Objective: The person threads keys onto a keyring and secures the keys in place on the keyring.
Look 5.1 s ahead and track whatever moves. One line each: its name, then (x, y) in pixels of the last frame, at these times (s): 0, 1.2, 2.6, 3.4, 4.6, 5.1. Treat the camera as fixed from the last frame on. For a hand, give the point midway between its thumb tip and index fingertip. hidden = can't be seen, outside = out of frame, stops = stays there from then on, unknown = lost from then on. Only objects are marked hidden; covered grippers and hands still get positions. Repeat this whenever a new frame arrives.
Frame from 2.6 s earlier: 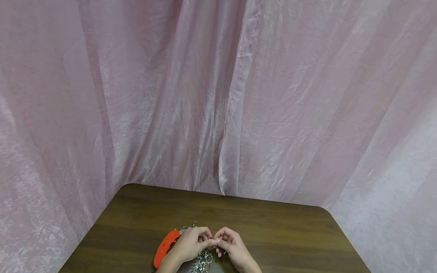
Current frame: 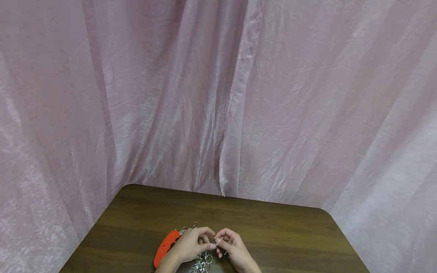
left hand: (214, 242) (213, 246) (214, 248) (214, 241) (205, 214) (204, 216)

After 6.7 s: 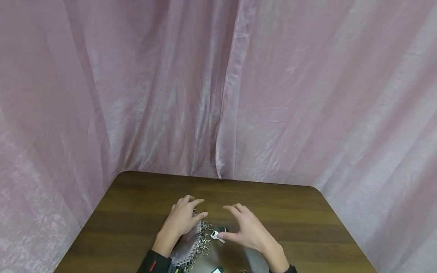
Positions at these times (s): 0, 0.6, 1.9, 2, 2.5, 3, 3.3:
silver key with black and white tag: (244, 271) hidden (238, 229) (232, 228) (222, 236) (218, 233) (221, 233)
left hand: (204, 206) (203, 223) (206, 233) (206, 235) (206, 222) (206, 220) (210, 221)
right hand: (218, 221) (239, 269) (231, 214) (225, 216) (211, 229) (209, 223) (212, 222)

